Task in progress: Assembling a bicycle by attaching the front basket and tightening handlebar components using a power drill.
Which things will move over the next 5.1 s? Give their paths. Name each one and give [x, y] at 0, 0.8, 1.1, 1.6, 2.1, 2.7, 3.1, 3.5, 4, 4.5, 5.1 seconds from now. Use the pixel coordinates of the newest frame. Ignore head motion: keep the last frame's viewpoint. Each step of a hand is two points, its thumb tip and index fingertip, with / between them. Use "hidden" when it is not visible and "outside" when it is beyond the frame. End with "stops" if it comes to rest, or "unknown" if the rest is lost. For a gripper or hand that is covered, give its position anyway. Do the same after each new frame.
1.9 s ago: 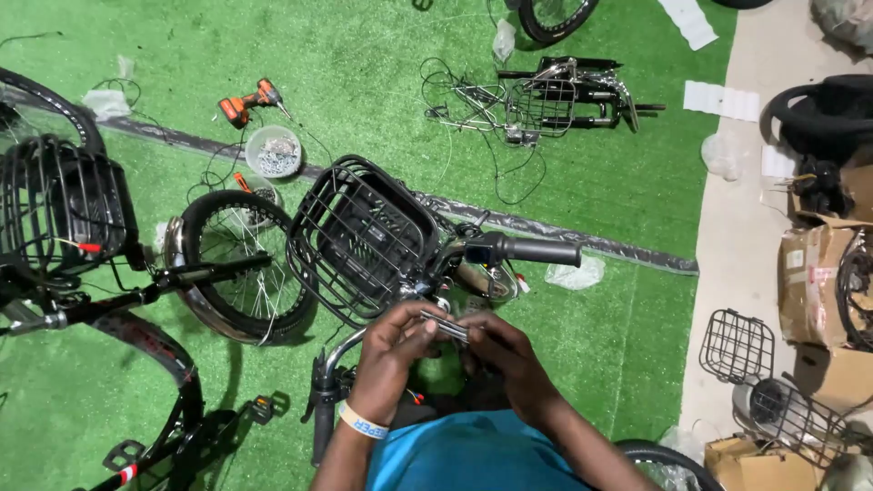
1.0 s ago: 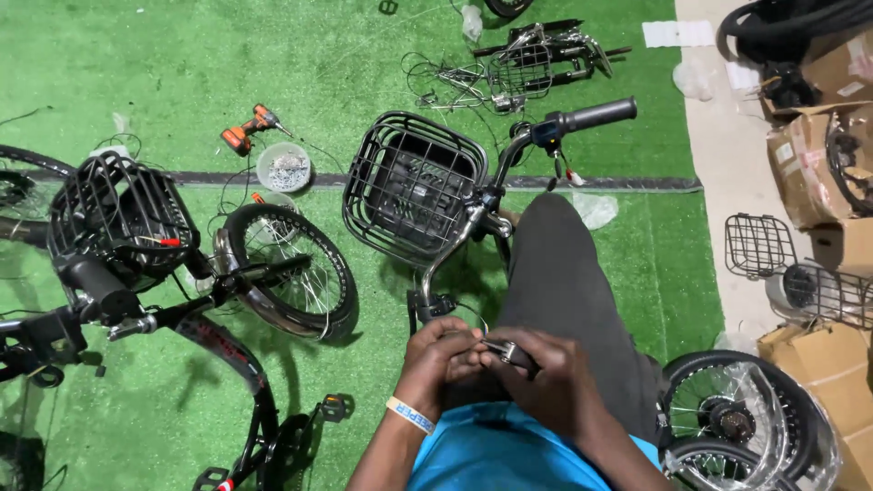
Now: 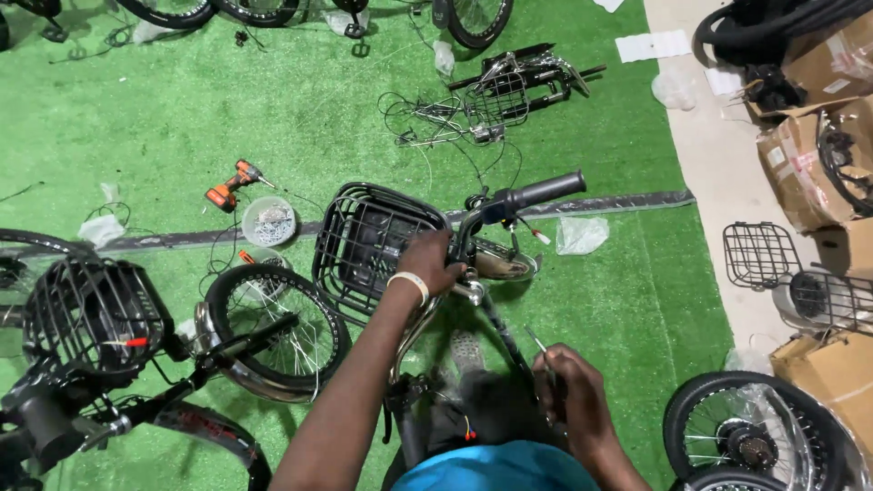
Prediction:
folding hex key set: [550, 368] [561, 323] [560, 383] [479, 448] [536, 433] [543, 401] [513, 311] [492, 250] stops
left hand: [466, 270]/[451, 236] [481, 247]/[444, 216] [435, 245]/[437, 239] [453, 213]/[456, 208] [462, 195]/[470, 188] [490, 164]/[496, 161] [491, 174]/[489, 184] [483, 183]/[476, 195] [489, 184]/[481, 192] [491, 187]/[481, 198] [487, 188]/[475, 199]
right hand: [554, 356]/[537, 372] [562, 307]/[545, 319] [566, 364]/[545, 374] [480, 443]/[466, 443] [530, 442]/[533, 427] [522, 386]/[525, 382] [502, 300]/[494, 309] [484, 244]/[478, 250] [487, 246]/[476, 255] [481, 244]/[473, 251] [477, 243]/[473, 254]

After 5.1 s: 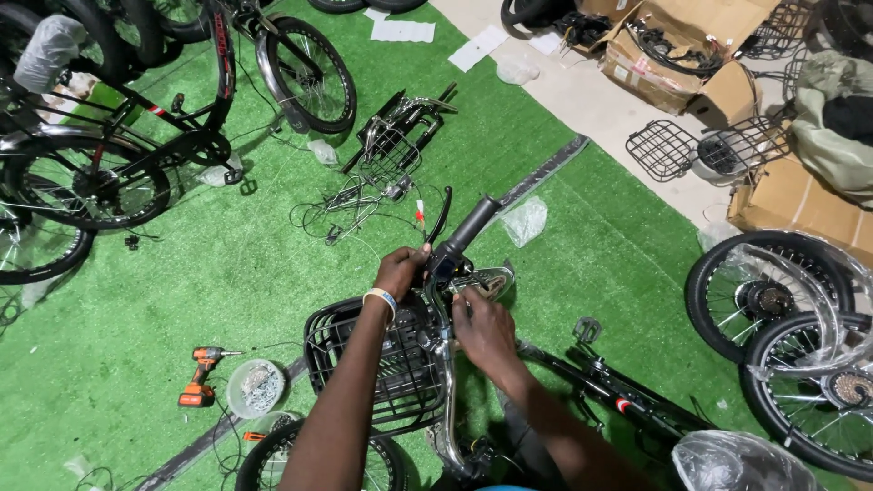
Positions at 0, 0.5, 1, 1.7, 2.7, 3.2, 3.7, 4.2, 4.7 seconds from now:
folding hex key set: [467, 306] [466, 301] [474, 316] [462, 297] [477, 303] [477, 313] [467, 304] [468, 308] [474, 328]
right hand: [453, 304]/[456, 314] [453, 301]/[455, 311] [459, 292]/[455, 300] [458, 297]/[459, 293] [465, 300]/[469, 298] [475, 292]/[469, 305] [455, 302]/[453, 312] [466, 289]/[459, 306] [459, 289]/[457, 302]

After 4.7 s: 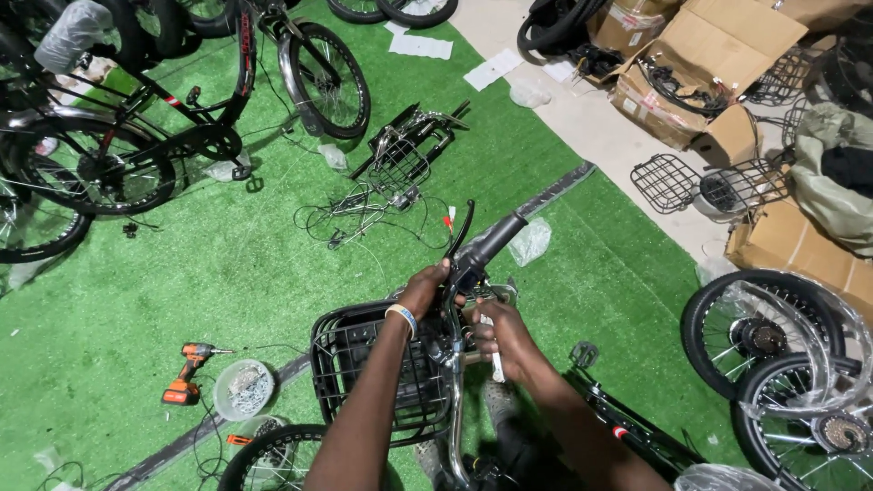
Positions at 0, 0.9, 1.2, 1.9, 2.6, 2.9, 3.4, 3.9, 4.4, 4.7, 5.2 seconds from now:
folding hex key set: [491, 344] [493, 324] [497, 341] [495, 321] [493, 313] [503, 333] [499, 334] [499, 330] [494, 315] [503, 335] [501, 332]
right hand: [478, 304]/[476, 316] [486, 318]/[484, 312] [487, 300]/[490, 326] [486, 321]/[498, 319] [488, 317]/[478, 303] [502, 304]/[492, 318] [487, 303]/[485, 320] [496, 300]/[495, 318] [485, 319]/[487, 307] [497, 300]/[492, 314] [501, 295]/[480, 302]

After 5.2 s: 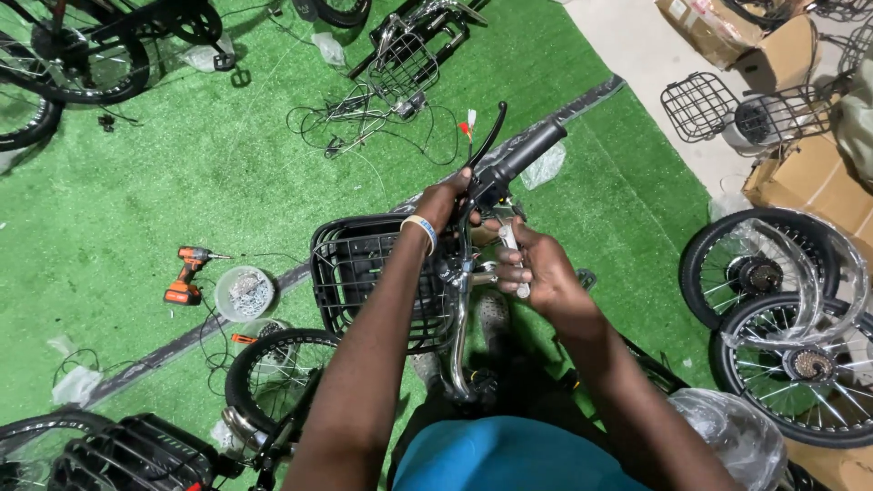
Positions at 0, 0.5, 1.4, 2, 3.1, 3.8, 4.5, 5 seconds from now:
folding hex key set: [513, 256] [503, 243] [512, 242] [503, 235] [496, 227] [513, 224] [505, 240] [495, 254]
left hand: [481, 175]/[473, 186] [481, 177]/[471, 188] [476, 176]/[467, 189] [466, 179]/[460, 184] [476, 178]/[466, 198] [461, 185]/[452, 202] stops
right hand: [518, 217]/[493, 223] [491, 239]/[495, 236] [501, 242]/[504, 234] [505, 240]/[484, 223] [515, 253]/[516, 245] [503, 243]/[512, 231] [513, 230]/[493, 234] [515, 222]/[482, 236]

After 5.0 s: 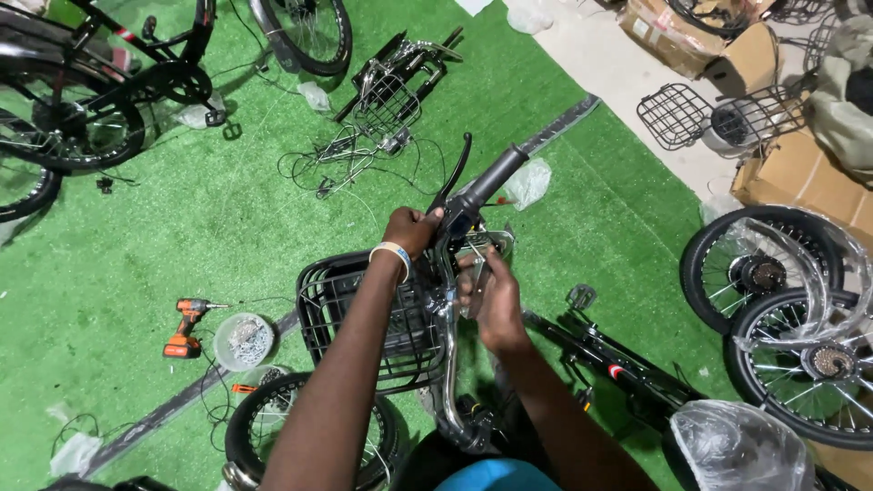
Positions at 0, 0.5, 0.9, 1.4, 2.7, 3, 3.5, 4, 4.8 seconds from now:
folding hex key set: [477, 280] [483, 273] [483, 267] [482, 264] [489, 254] [491, 256] [486, 258] [480, 269] [478, 283]
left hand: [443, 212]/[434, 231] [452, 201]/[437, 222] [454, 202]/[440, 223] [452, 201]/[440, 224] [459, 190]/[450, 204] [462, 193]/[463, 203] [460, 195]/[461, 208] [458, 195]/[458, 208] [465, 191]/[460, 207]
right hand: [493, 245]/[463, 262] [467, 270]/[462, 276] [475, 262]/[476, 270] [473, 259]/[479, 270] [478, 268]/[483, 250] [477, 268]/[492, 259] [479, 254]/[470, 256] [491, 247]/[462, 261] [500, 252]/[463, 262]

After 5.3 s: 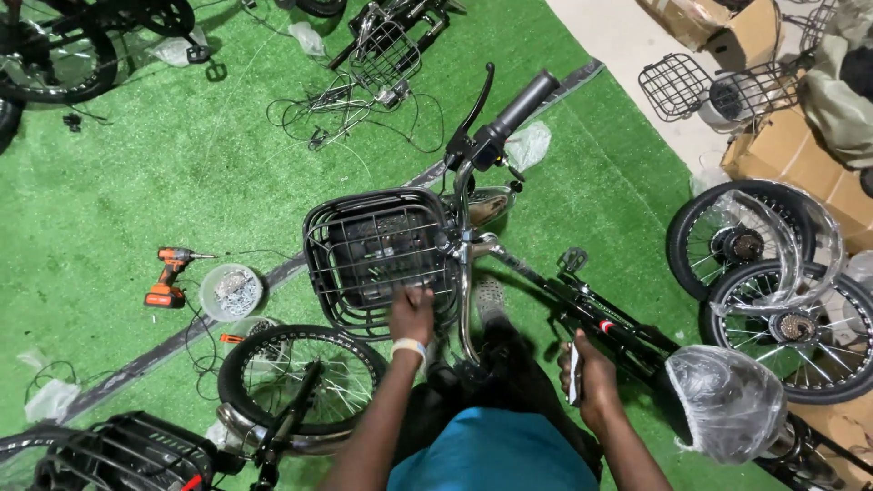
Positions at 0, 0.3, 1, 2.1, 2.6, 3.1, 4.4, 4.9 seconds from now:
folding hex key set: [574, 372] [545, 377] [562, 371] [656, 342] [673, 366] [716, 410] [540, 404] [537, 411]
orange cordless drill: hidden hidden hidden hidden hidden [571, 427] [511, 399] [508, 397]
left hand: [425, 290]/[418, 302] [451, 351]/[457, 351] [464, 362]/[470, 354] [426, 329]/[436, 346] [444, 336]/[417, 340] [471, 327]/[460, 313] unknown
right hand: [578, 331]/[564, 349] [534, 345]/[535, 360] [552, 337]/[548, 341] [647, 309]/[638, 309] [671, 331]/[662, 329] [714, 379]/[709, 384] [520, 420]/[527, 397] [514, 415]/[521, 401]

